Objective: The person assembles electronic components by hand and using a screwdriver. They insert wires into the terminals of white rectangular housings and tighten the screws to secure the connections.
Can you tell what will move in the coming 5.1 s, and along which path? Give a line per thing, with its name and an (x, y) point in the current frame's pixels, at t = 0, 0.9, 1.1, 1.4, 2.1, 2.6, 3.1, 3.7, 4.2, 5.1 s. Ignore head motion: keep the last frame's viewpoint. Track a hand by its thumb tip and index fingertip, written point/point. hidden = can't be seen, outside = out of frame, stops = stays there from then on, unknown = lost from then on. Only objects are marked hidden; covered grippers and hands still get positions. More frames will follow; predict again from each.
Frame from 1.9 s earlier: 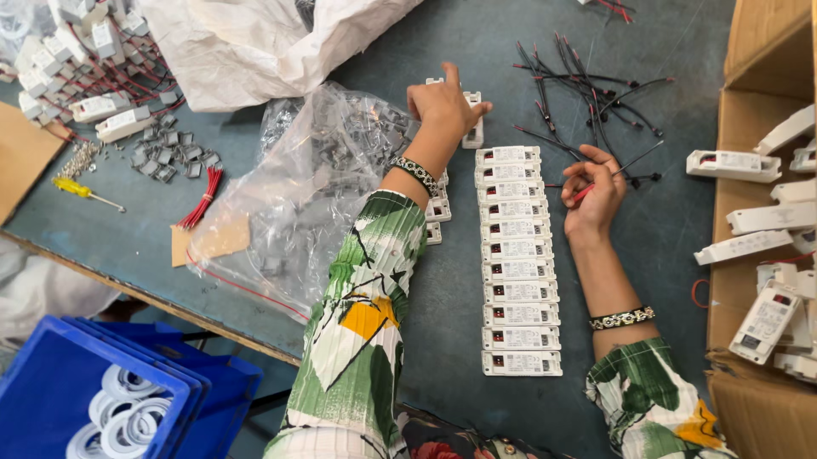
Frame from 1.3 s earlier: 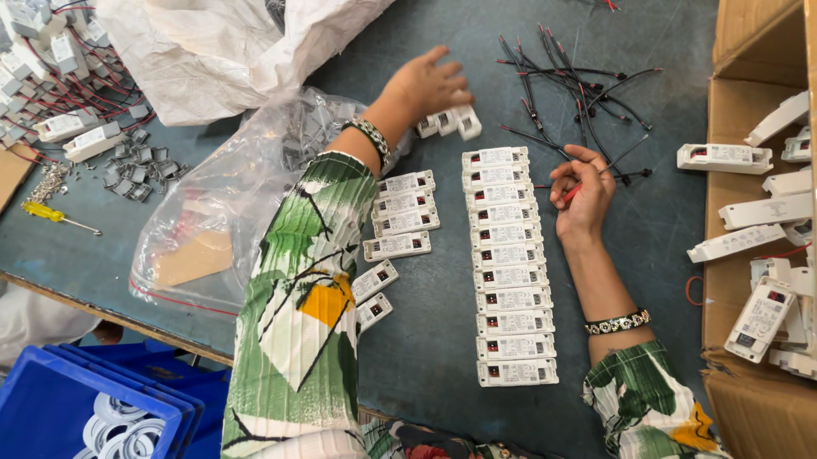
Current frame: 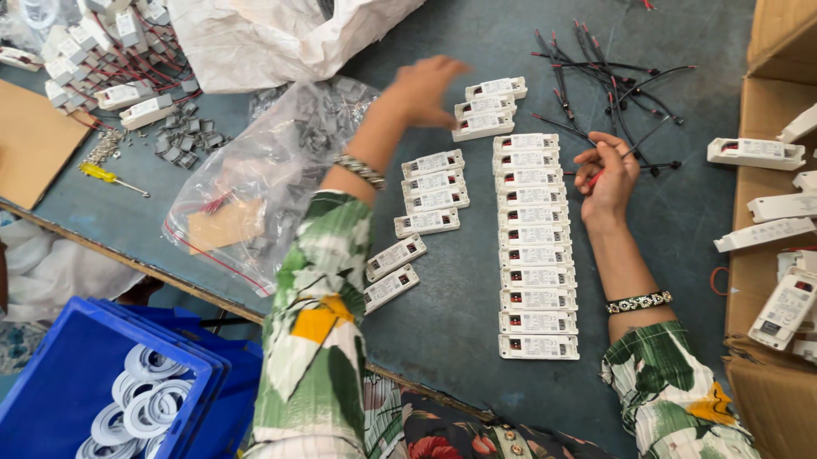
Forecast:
red-handled screwdriver: (591, 180) (593, 183) (592, 178) (589, 178) (588, 170) (592, 166) (588, 166) (448, 87) (497, 138) (486, 94)
white rectangular housing: (495, 89) (496, 94) (494, 91) (454, 111) (449, 107) (449, 107) (449, 107) (440, 100) (455, 114) (451, 111)
white rectangular housing: (485, 108) (494, 112) (493, 109) (452, 129) (445, 122) (445, 122) (445, 122) (440, 115) (454, 128) (436, 132)
white rectangular housing: (483, 126) (484, 133) (483, 130) (439, 147) (438, 139) (438, 139) (438, 139) (438, 139) (438, 139) (430, 148)
white rectangular housing: (426, 223) (426, 223) (426, 223) (426, 223) (441, 214) (459, 205) (458, 170) (435, 157) stops
white rectangular housing: (437, 200) (437, 200) (437, 200) (437, 200) (447, 191) (440, 201) (442, 184) (429, 175) (435, 176) (441, 177)
white rectangular housing: (434, 182) (434, 182) (434, 182) (434, 182) (438, 175) (421, 205) (437, 200) (429, 193) (434, 193) (441, 195)
white rectangular housing: (431, 164) (431, 164) (431, 164) (431, 164) (428, 160) (402, 219) (436, 217) stops
left hand: (452, 127)/(465, 69) (490, 139)/(511, 76) (484, 145)/(506, 77) (439, 164)/(463, 95) (442, 232)/(449, 153) (403, 204)/(468, 159) (420, 228)/(456, 153) (441, 239)/(422, 154) (441, 214)/(413, 154) (451, 183)/(443, 146)
right hand: (605, 141)/(595, 135) (608, 142)/(595, 140) (604, 140)/(592, 139) (603, 139)/(591, 138) (599, 131)/(588, 130) (603, 125)/(592, 123) (597, 127)/(588, 125) (447, 99)/(438, 82) (479, 98)/(477, 87) (483, 119)/(466, 95)

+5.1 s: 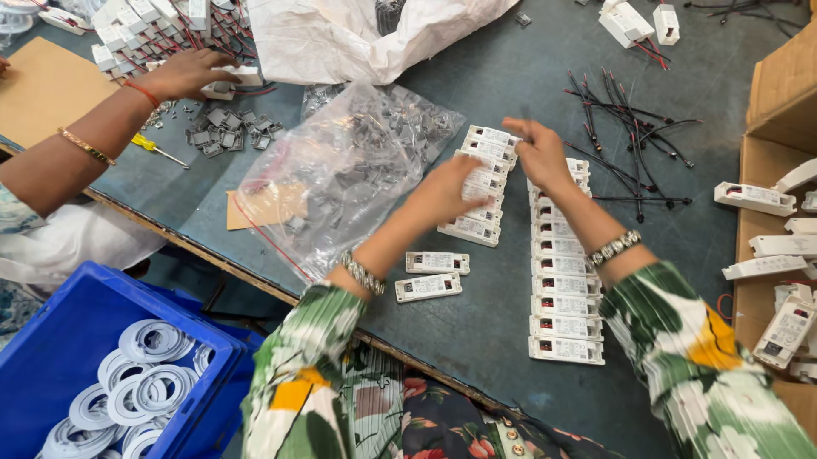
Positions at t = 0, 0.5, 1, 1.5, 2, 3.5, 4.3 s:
red-handled screwdriver: (527, 128) (566, 182) (614, 250) (650, 252) (506, 123) (490, 276) (499, 219)
white rectangular housing: (493, 138) (488, 145) (488, 145) (488, 145) (482, 130) (488, 172) (488, 172)
white rectangular housing: (488, 152) (467, 169) stops
white rectangular housing: (483, 164) (460, 181) (460, 181) (460, 181) (460, 181) (460, 181) (466, 201)
white rectangular housing: (480, 180) (470, 178) (470, 178) (470, 178) (470, 178) (470, 178) (464, 212)
white rectangular housing: (476, 196) (467, 193) (467, 193) (467, 193) (467, 193) (467, 193) (461, 228)
white rectangular housing: (474, 213) (465, 209) (465, 209) (465, 209) (465, 209) (465, 209) (458, 244)
white rectangular housing: (468, 231) (465, 224) (465, 224) (465, 224) (465, 224) (448, 262) (455, 264)
white rectangular housing: (428, 287) (428, 284) (419, 289) (466, 251) (459, 231) (444, 280) (450, 283)
white rectangular housing: (437, 263) (437, 262) (442, 281) (451, 267) (444, 247) (439, 300) (445, 303)
left hand: (486, 204)/(482, 168) (417, 295)/(438, 243) (420, 281)/(434, 239) (441, 276)/(469, 243) (446, 292)/(454, 258) (387, 263)/(394, 229) (407, 190)/(415, 172)
right hand: (521, 150)/(508, 126) (558, 165)/(546, 145) (590, 232)/(577, 220) (632, 224)/(625, 216) (505, 125)/(501, 117) (480, 290)/(484, 302) (498, 237)/(501, 252)

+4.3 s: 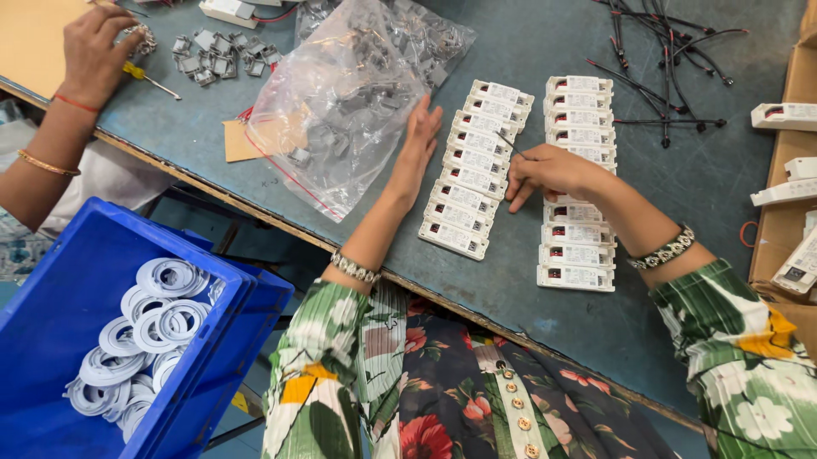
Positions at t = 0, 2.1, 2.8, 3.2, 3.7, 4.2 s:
red-handled screwdriver: (517, 150) (745, 124) hidden hidden hidden hidden
bunch of black wires: (666, 48) (666, 48) (666, 48) outside outside (726, 35)
right hand: (515, 170)/(517, 187) (719, 112)/(707, 120) (692, 60)/(703, 59) (660, 24)/(690, 1) outside outside

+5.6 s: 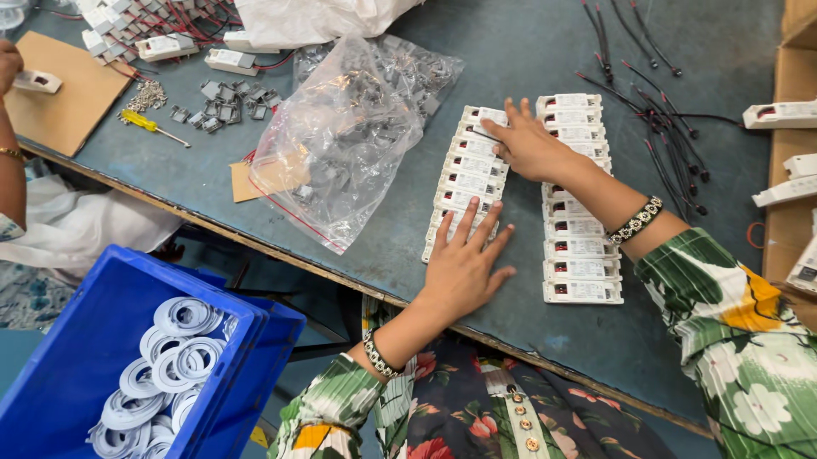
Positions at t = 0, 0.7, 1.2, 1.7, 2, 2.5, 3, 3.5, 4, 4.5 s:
red-handled screwdriver: (495, 140) hidden hidden hidden hidden hidden (666, 201) (574, 248) (636, 226) (609, 228)
black wire with connector: hidden hidden hidden hidden (697, 138) (732, 128) (662, 202) (502, 211) (552, 248) (518, 249)
white rectangular housing: (485, 117) (460, 111) (468, 118) stops
white rectangular housing: (481, 133) (456, 126) (460, 132) stops
white rectangular housing: (477, 148) (450, 142) stops
white rectangular housing: (475, 164) (445, 158) stops
white rectangular housing: (471, 182) (441, 175) stops
white rectangular housing: (467, 200) (436, 191) (433, 193) stops
white rectangular housing: (462, 219) hidden hidden (424, 214) stops
white rectangular housing: (458, 236) hidden hidden (417, 231) stops
white rectangular housing: (449, 255) (427, 252) (411, 250) stops
left hand: (512, 271)/(511, 227) (475, 250)/(477, 218) (461, 245)/(463, 193) (559, 320)/(570, 301) (550, 318)/(561, 300) (550, 315)/(560, 292) (521, 237)/(537, 212) (504, 194)/(516, 170) (547, 255)/(562, 242) (544, 239)/(542, 234)
right hand: (497, 147)/(482, 119) (471, 137)/(461, 110) (572, 115)/(567, 89) unknown

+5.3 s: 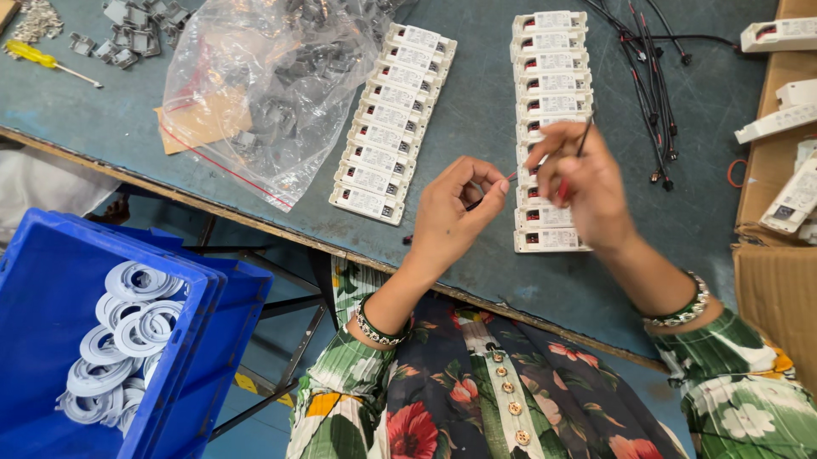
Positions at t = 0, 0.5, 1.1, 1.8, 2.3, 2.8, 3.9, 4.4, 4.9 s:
red-handled screwdriver: (571, 172) (742, 209) (688, 196) (580, 227) (636, 197) (594, 231) (589, 235) (596, 227) (598, 232)
black wire with connector: (470, 205) (433, 233) (438, 227) (438, 227) (438, 234) (438, 235) (438, 237) (438, 237) (446, 231)
left hand: (505, 188)/(498, 185) (516, 221)/(516, 214) (516, 223)/(514, 218) (524, 224)/(521, 214) (523, 230)/(514, 226) (518, 245)/(510, 239) (520, 243)/(514, 239) (518, 247)/(514, 241) (515, 253)/(521, 247)
right hand: (563, 167)/(549, 146) (711, 199)/(738, 178) (654, 191)/(657, 180) (541, 222)/(541, 218) (636, 210)/(635, 190) (603, 241)/(615, 213) (591, 245)/(605, 216) (604, 235)/(614, 214) (603, 237)/(614, 214)

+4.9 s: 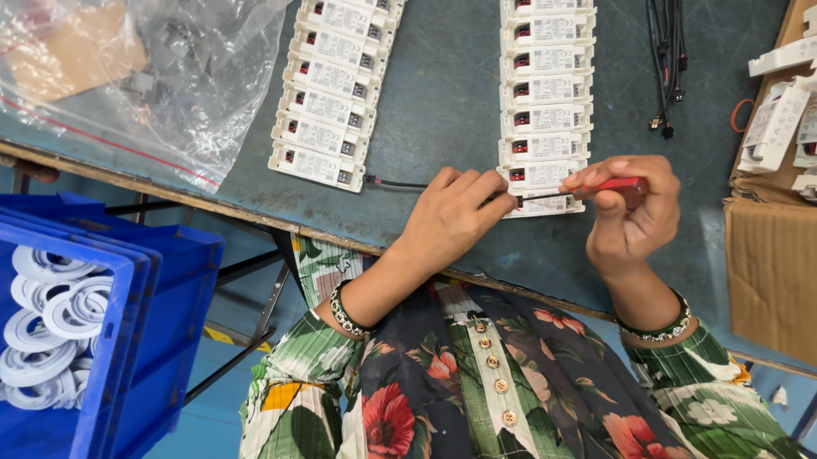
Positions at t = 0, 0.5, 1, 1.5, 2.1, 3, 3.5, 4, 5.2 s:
red-handled screwdriver: (597, 189) (590, 197) (607, 182) (602, 180) (585, 191) (571, 207) (575, 207) (591, 205) (586, 213)
black wire with connector: (419, 186) (420, 186) (419, 178) (416, 177) (420, 176) (419, 181) (405, 222) (409, 222) hidden
white rectangular housing: (544, 204) (544, 204) (544, 204) (547, 199) (549, 199) (556, 200) (556, 199) (574, 199) (568, 203)
left hand: (499, 210)/(506, 203) (499, 211)/(507, 206) (500, 203)/(508, 202) (505, 210)/(507, 202) (508, 211)/(509, 201) (505, 210)/(500, 198) (509, 205)/(507, 198) stops
right hand: (603, 196)/(620, 166) (592, 206)/(610, 178) (619, 184)/(631, 156) (608, 187)/(620, 157) (588, 202)/(598, 174) (566, 217)/(579, 193) (568, 216)/(585, 193) (583, 216)/(599, 191) (573, 221)/(589, 198)

